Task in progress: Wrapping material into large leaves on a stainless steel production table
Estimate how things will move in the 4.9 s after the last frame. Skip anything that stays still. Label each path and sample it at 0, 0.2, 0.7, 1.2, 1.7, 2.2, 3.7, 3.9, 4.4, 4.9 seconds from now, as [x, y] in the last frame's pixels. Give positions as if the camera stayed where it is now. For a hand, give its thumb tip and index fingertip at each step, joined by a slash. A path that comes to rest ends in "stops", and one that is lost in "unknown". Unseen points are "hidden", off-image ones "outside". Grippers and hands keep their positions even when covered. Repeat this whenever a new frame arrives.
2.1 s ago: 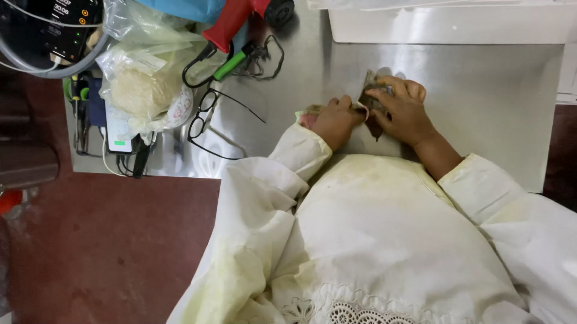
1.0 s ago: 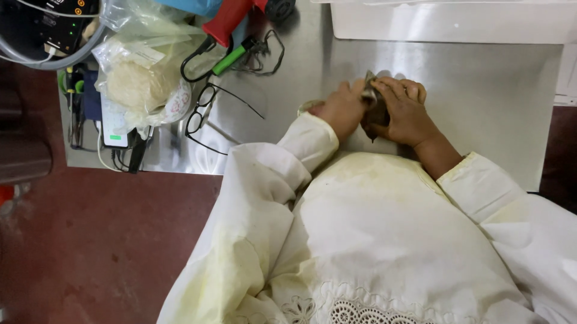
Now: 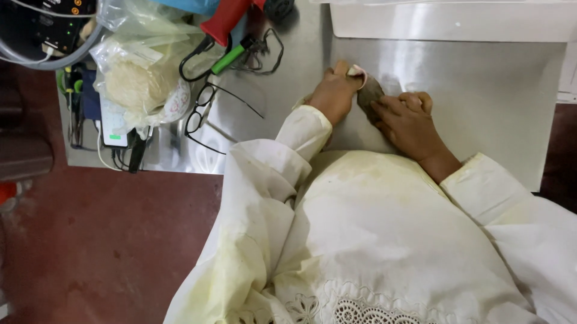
red and white cloth: [353, 75] [320, 106] [311, 97] [313, 98] [320, 111] [320, 107] [328, 90] [321, 100] [338, 110] [343, 104]
broad dried leaf: [371, 97] [376, 105] [371, 96] [380, 101] [388, 89] [387, 91] [389, 97] [388, 93] [399, 83] [390, 118]
left hand: [359, 87]/[363, 87] [371, 108]/[378, 105] [354, 88]/[366, 82] [350, 110]/[364, 100] [358, 130]/[371, 127] [360, 118]/[373, 116] [373, 91]/[385, 85] [360, 116]/[373, 112] [338, 113]/[350, 120] [350, 111]/[352, 99]
right hand: [378, 122]/[372, 106] [381, 124]/[380, 115] [389, 122]/[374, 111] [393, 102]/[386, 102] [377, 111]/[387, 87] [382, 117]/[385, 78] [381, 121]/[400, 67] [383, 117]/[397, 68] [389, 98]/[407, 60] [381, 117]/[388, 123]

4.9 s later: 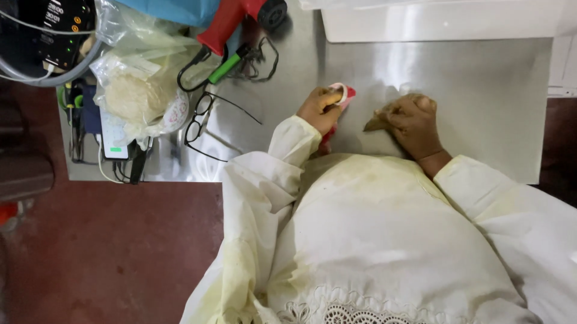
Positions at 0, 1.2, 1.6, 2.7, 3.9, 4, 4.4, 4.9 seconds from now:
red and white cloth: [339, 103] [322, 106] [318, 106] [320, 108] [309, 112] [308, 112] [312, 113] [319, 105]
broad dried leaf: [386, 115] [381, 113] [379, 112] [377, 115] [373, 111] [372, 111] [382, 97] [383, 105]
left hand: [346, 110]/[348, 98] [367, 111]/[370, 112] [359, 109]/[362, 113] [380, 118]/[369, 106] [346, 126]/[349, 122] [351, 124]/[355, 118] [351, 134]/[353, 133] [368, 111]/[378, 101]
right hand: [377, 114]/[384, 120] [378, 132]/[388, 86] [374, 138]/[388, 86] [370, 147]/[384, 86] [394, 118]/[384, 109] [393, 115]/[379, 104] [374, 115]/[380, 99] [376, 128]/[388, 87]

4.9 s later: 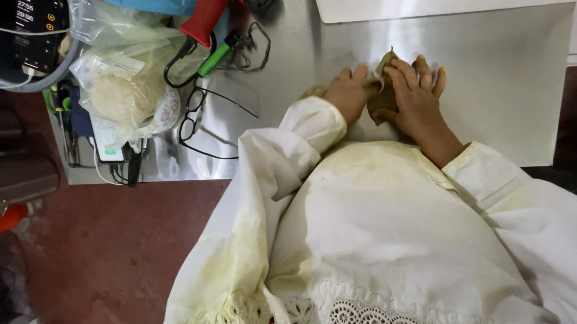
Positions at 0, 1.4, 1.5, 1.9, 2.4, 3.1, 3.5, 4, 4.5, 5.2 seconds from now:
red and white cloth: [316, 93] [326, 79] [325, 85] [324, 77] [326, 75] [326, 70] [325, 86] [338, 84] [321, 87] [332, 53]
broad dried leaf: [383, 90] [382, 91] [383, 89] [380, 93] [382, 94] [383, 94] [385, 83] [388, 68] [363, 70] [367, 78]
left hand: [367, 96]/[377, 85] [363, 100]/[376, 92] [364, 113]/[375, 103] [375, 81]/[378, 77] [383, 64]/[374, 61] [384, 75]/[387, 67] [380, 107]/[378, 87] [337, 113]/[349, 97] [389, 89]/[371, 88] [324, 92]/[341, 58]
right hand: [377, 115]/[388, 70] [373, 117]/[394, 59] [373, 118]/[395, 58] [372, 116]/[391, 60] [372, 118]/[393, 58] [368, 126]/[398, 57] [369, 133]/[396, 57] [397, 105]/[412, 76] [394, 122]/[380, 107] [389, 123]/[377, 98]

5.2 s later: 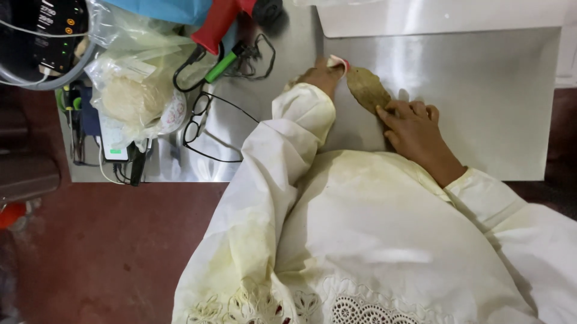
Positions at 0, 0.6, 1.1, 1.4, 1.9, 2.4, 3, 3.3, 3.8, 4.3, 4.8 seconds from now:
red and white cloth: [335, 64] [367, 84] [330, 87] [328, 125] [331, 138] [310, 134] stops
broad dried leaf: [368, 90] [374, 86] [369, 96] [365, 99] [382, 80] [326, 65] [261, 5] outside hidden hidden hidden
left hand: [327, 102]/[343, 71] [362, 120]/[368, 109] [340, 61]/[339, 50] [309, 70]/[323, 97] [351, 111]/[336, 101] [310, 69]/[310, 65] [259, 26]/[250, 4] outside outside [333, 48]/[316, 27] [310, 76]/[311, 83]
right hand: [388, 133]/[377, 110] [396, 139]/[386, 122] [390, 126]/[383, 118] [369, 124]/[378, 93] [384, 105]/[388, 93] [358, 83]/[349, 67] outside outside outside [343, 37]/[342, 10] outside

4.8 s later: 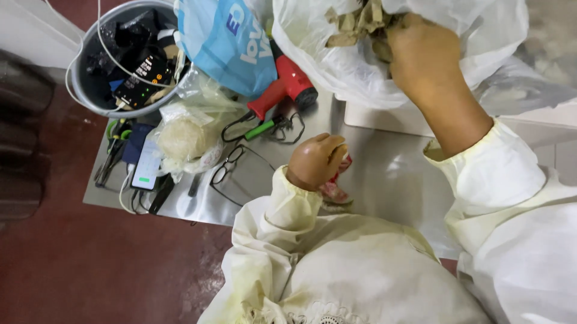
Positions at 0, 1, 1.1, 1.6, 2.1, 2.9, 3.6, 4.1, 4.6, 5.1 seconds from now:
narrow dried leaf: hidden outside [564, 107] outside [373, 176] [389, 173] stops
white plastic bag of dried leaves: [383, 43] [383, 43] [383, 43] [383, 43] [383, 43] [407, 35] [431, 39] [420, 52] [414, 50] [425, 46]
left hand: [341, 145]/[340, 150] [383, 124]/[377, 111] [383, 122]/[377, 109] [376, 124]/[373, 110] [332, 90]/[330, 79] outside outside [296, 12]/[299, 8] [325, 31]/outside [331, 1]/outside
right hand: [403, 59]/[399, 44] [563, 101]/outside [502, 100]/outside [572, 87]/[561, 96] [358, 199]/[371, 162] [415, 91]/[459, 44] [348, 49]/[365, 29] [421, 78]/[437, 69] [389, 99]/[384, 71] [425, 77]/outside

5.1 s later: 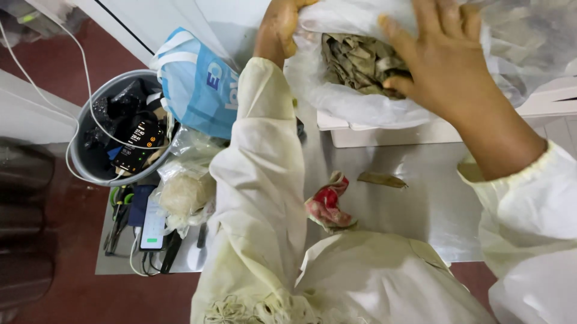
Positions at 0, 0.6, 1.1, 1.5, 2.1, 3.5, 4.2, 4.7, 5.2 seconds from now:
red and white cloth: [328, 203] [328, 203] [328, 203] [328, 203] [328, 203] [350, 205] [334, 195] [334, 198] [330, 189]
white plastic bag of dried leaves: [383, 61] [382, 76] [398, 61] [407, 44] [407, 58] hidden hidden hidden hidden
left hand: [293, 39]/[323, 7] [315, 96]/[291, 75] [308, 96]/[299, 73] [314, 61]/[308, 51] [315, 95]/[296, 77] [359, 180]/[354, 176] [368, 188]/[380, 180] [372, 192]/[378, 188] [362, 182]/[368, 175]
right hand: [388, 89]/[387, 20] [415, 133]/[444, 124] [444, 114]/[451, 115] [457, 76]/[450, 93] [465, 147]/[474, 132] [388, 185]/[382, 183] [393, 192]/[386, 179] [390, 196]/[382, 168] [386, 198]/[380, 168]

